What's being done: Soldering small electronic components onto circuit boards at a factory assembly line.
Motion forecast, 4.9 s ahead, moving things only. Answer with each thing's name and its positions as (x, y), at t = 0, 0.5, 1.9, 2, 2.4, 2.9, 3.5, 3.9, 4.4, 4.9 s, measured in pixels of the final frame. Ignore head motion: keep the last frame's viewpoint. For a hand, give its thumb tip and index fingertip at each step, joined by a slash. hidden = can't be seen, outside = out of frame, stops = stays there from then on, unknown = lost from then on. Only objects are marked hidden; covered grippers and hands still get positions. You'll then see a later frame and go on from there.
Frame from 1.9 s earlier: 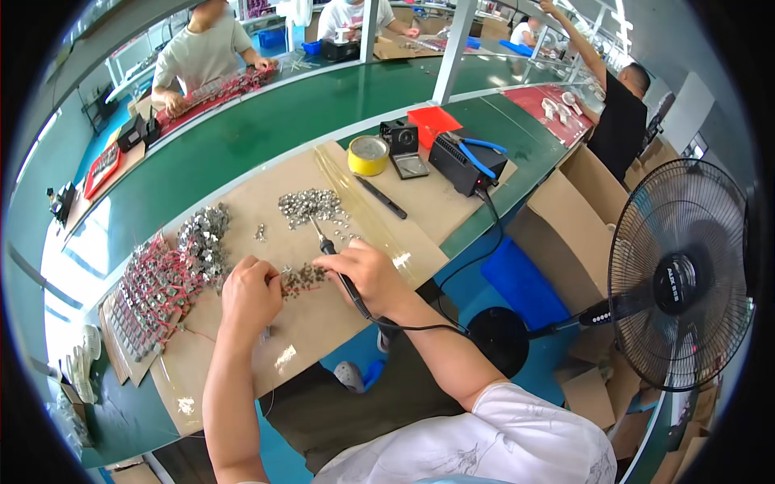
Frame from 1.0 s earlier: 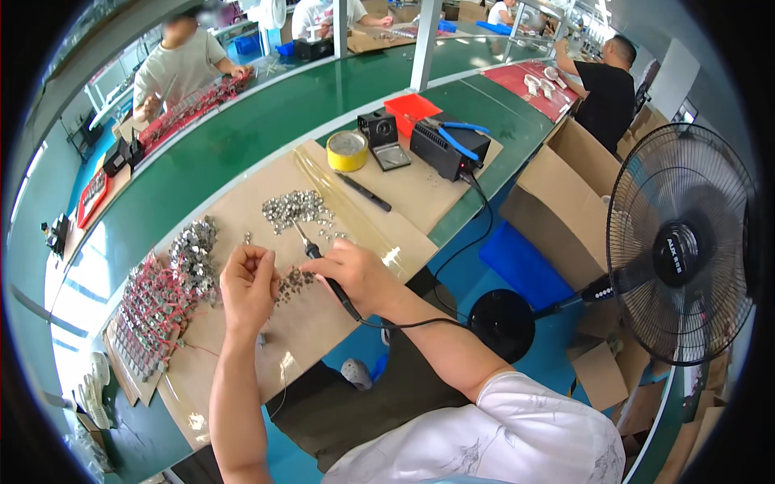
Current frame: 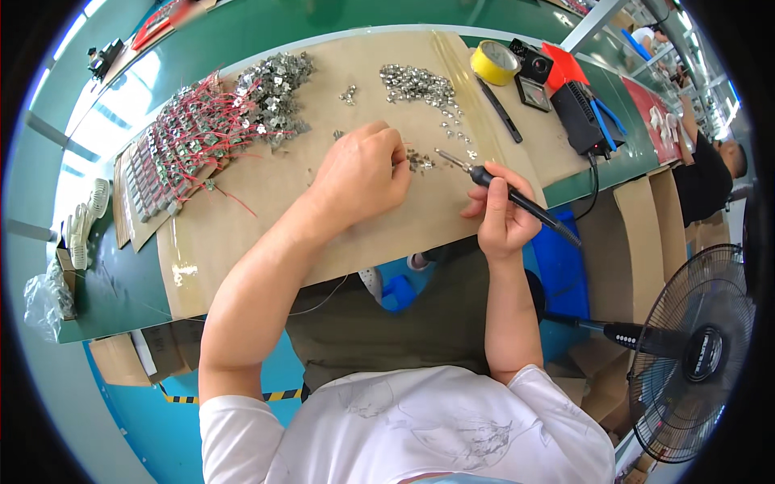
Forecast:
black soldering iron: (503, 190) (488, 199) (487, 200) (493, 198) (493, 201) (490, 196) stops
thin solder wire: (329, 296) (333, 294) (335, 289) (339, 284) (329, 293) (312, 292) stops
left hand: (399, 162)/(391, 161) (397, 163)/(391, 164) (399, 163)/(392, 163) (399, 161)/(392, 160) (400, 143)/(388, 141) (390, 151)/(388, 148) (398, 164)/(397, 160) stops
right hand: (489, 179)/(485, 162) (477, 184)/(471, 176) (476, 187)/(469, 179) (480, 187)/(475, 179) (485, 186)/(476, 178) (478, 183)/(472, 175) stops

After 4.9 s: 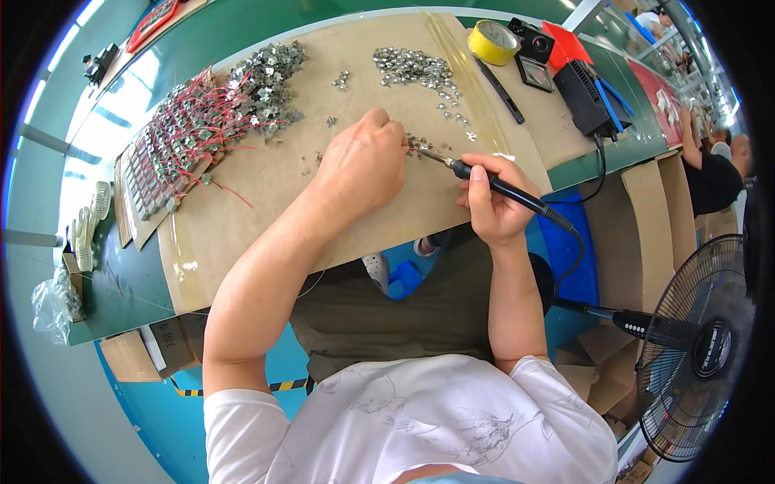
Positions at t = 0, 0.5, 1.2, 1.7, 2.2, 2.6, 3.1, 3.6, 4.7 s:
black soldering iron: (487, 179) (507, 138) (357, 90) (437, 89) (435, 93) (426, 111) (440, 91) (434, 88) (435, 116)
small circuit board with red wires and battery: hidden hidden hidden hidden (412, 135) (365, 143) (351, 129) outside outside
thin solder wire: (316, 283) (325, 278) (329, 276) (323, 281) (316, 278) (298, 235) (282, 192) (272, 159) hidden
left hand: (396, 149)/(395, 145) (402, 152)/(398, 149) (398, 162)/(396, 152) (403, 155)/(395, 153) (395, 151)/(391, 150) (358, 161)/(330, 146) (323, 137)/(312, 141) outside/(295, 2) (405, 108)/(404, 139)
right hand: (477, 167)/(468, 158) (502, 128)/(491, 107) (341, 118)/(328, 95) (410, 110)/(406, 88) (422, 101)/(414, 89) (409, 121)/(402, 104) (411, 100)/(411, 85) (420, 93)/(422, 83) (420, 118)/(414, 107)

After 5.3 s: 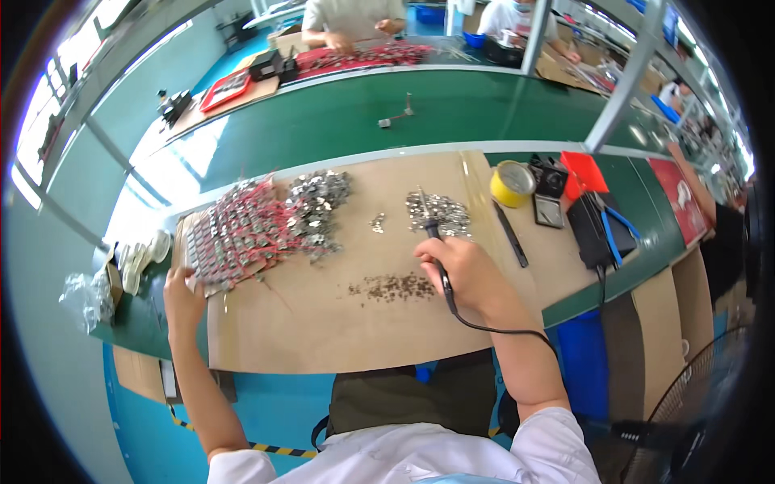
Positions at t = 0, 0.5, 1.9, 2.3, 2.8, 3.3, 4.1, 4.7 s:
black soldering iron: (438, 259) (444, 257) (444, 260) (443, 258) (456, 255) (454, 258) (464, 251) (488, 294)
small circuit board with red wires and battery: hidden (208, 280) (401, 306) stops
left hand: (201, 278)/(194, 269) (208, 283)/(200, 272) (360, 303)/(355, 285) (396, 241)/(394, 247) (403, 247)/(401, 250) (414, 268)/(417, 263) (407, 258)/(403, 257) (401, 264)/(399, 263)
right hand: (432, 265)/(427, 254) (434, 264)/(430, 253) (430, 266)/(426, 256) (432, 268)/(426, 257) (434, 269)/(431, 253) (431, 261)/(429, 254) (452, 249)/(443, 228) (483, 282)/(478, 271)

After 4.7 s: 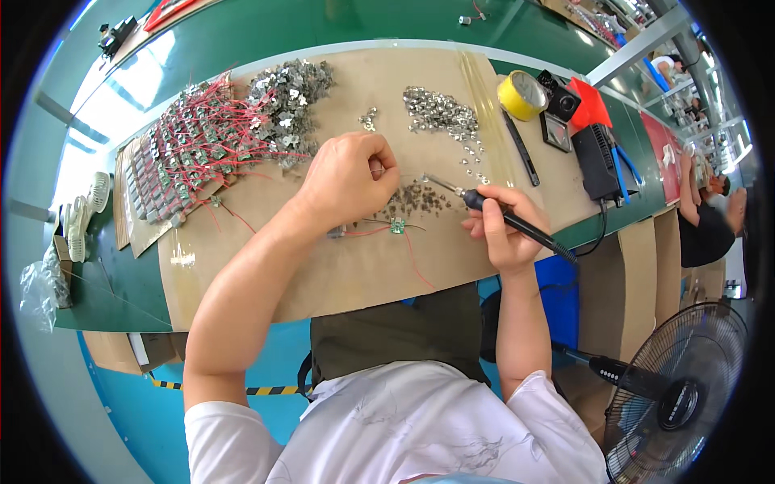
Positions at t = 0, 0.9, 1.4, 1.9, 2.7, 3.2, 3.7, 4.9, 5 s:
black soldering iron: (496, 212) (485, 215) (488, 217) (485, 212) (487, 215) (490, 210) (443, 224) (444, 217) (448, 217)
small circuit board with red wires and battery: (397, 225) (397, 225) (397, 225) (397, 225) (397, 225) (397, 225) (397, 222) (395, 195) (398, 197)
right hand: (490, 198)/(484, 184) (478, 205)/(473, 194) (479, 204)/(472, 194) (478, 199)/(471, 188) (480, 202)/(471, 193) (469, 204)/(469, 187) (418, 230)/(418, 206) (418, 214)/(424, 190) (420, 217)/(424, 192)

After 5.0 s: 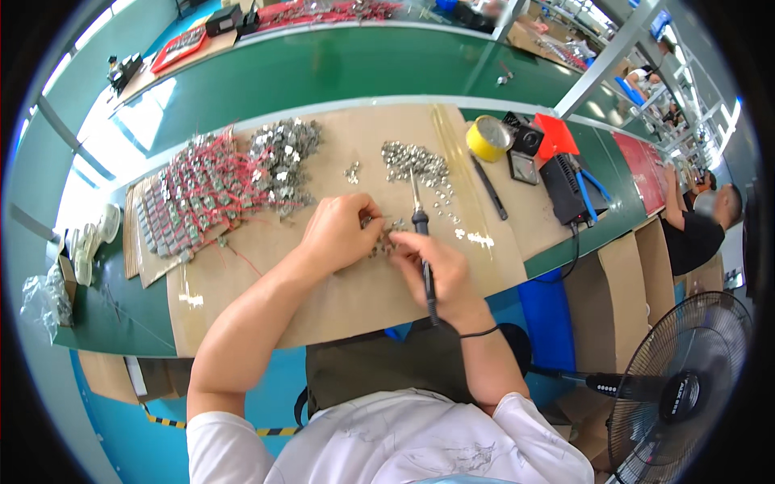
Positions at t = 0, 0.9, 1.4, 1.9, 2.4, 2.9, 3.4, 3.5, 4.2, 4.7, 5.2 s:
black soldering iron: (424, 250) (458, 247) (458, 247) (455, 248) (460, 249) (482, 228) (453, 231) stops
right hand: (400, 253)/(401, 230) (449, 242)/(443, 229) (449, 241)/(444, 228) (449, 243)/(443, 230) (452, 244)/(446, 230) (471, 209)/(471, 191) (444, 229)/(439, 206) (444, 228)/(440, 206) (440, 232)/(436, 210) (437, 233)/(434, 210) (431, 228)/(431, 204)

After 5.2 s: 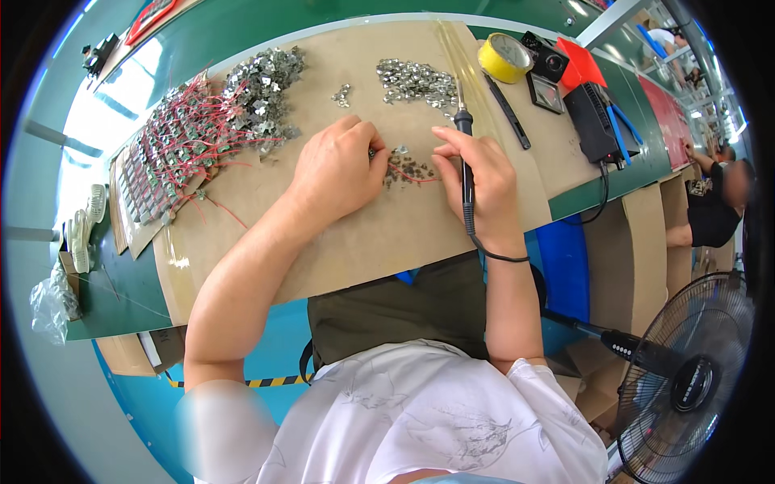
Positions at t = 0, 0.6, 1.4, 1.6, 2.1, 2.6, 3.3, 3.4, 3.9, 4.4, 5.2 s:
black soldering iron: (466, 157) (466, 161) (460, 158) (462, 161) (500, 202) (490, 207) (488, 206) (485, 207) (488, 206) (493, 198) (445, 148)
small circuit board with red wires and battery: (387, 168) (373, 161) (384, 154) (392, 160) hidden hidden hidden (409, 158) (394, 158) (380, 158) hidden
left hand: (381, 154)/(372, 152) (367, 147)/(358, 147) (397, 152)/(389, 148) (400, 155)/(393, 152) (403, 160)/(395, 161) (401, 160)/(397, 158) (403, 164)/(397, 159) (402, 164)/(397, 159) (404, 163)/(400, 159) (387, 152)/(381, 146) (382, 166)/(381, 155)
right hand: (440, 158)/(439, 129) (450, 160)/(442, 132) (439, 162)/(433, 135) (442, 162)/(434, 137) (492, 196)/(489, 172) (481, 195)/(479, 179) (480, 195)/(478, 181) (480, 195)/(478, 181) (480, 194)/(477, 181) (486, 190)/(483, 170) (432, 146)/(424, 128)

